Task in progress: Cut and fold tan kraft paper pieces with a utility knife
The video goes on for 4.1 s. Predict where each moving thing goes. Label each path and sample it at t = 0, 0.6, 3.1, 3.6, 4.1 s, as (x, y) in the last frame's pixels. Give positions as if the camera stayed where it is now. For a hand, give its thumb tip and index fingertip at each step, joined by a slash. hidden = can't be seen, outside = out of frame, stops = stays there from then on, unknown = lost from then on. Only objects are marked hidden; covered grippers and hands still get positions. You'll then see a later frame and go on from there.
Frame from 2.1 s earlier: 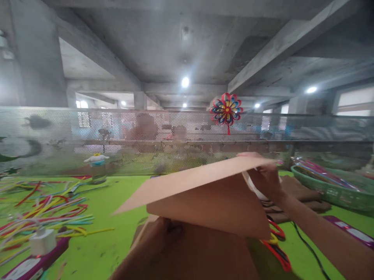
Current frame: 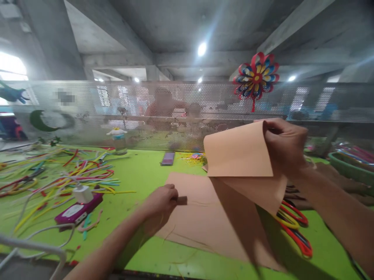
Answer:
large tan kraft paper sheet: (243, 159) (241, 166) (215, 198) (204, 192) (207, 209)
bunch of dark brown paper strips: (179, 201) (152, 186) hidden (148, 187) (148, 187)
left hand: (175, 200)/(174, 203) (154, 189)/(150, 188) (171, 171)/(166, 162) (165, 188)/(164, 179) (174, 199)/(172, 186)
right hand: (258, 126)/(254, 124) (252, 131)/(249, 128) (275, 210)/(270, 207) (288, 232)/(268, 217) (278, 228)/(265, 221)

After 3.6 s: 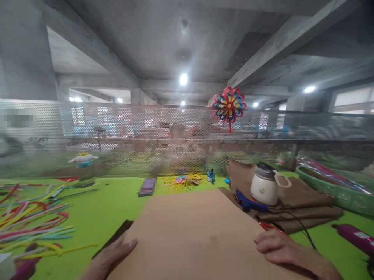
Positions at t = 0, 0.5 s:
large tan kraft paper sheet: (190, 237) (195, 261)
left hand: (139, 239)/(141, 220) (151, 254)/(151, 229)
right hand: outside/(266, 264) (279, 276)/(264, 267)

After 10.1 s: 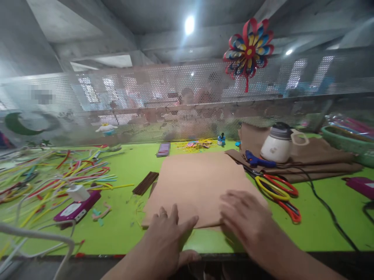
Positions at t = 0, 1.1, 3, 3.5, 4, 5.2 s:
right hand: (230, 220)/(222, 207) (208, 262)/(201, 227) unknown

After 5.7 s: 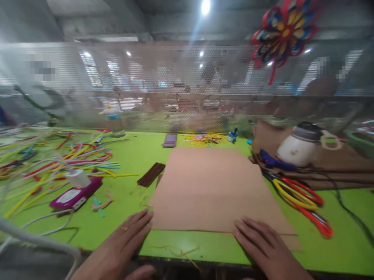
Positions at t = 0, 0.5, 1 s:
left hand: (149, 265)/(157, 225) (175, 234)/(182, 217) (238, 214)/(234, 222)
right hand: (246, 265)/(234, 234) (241, 275)/(231, 230) (252, 207)/(247, 208)

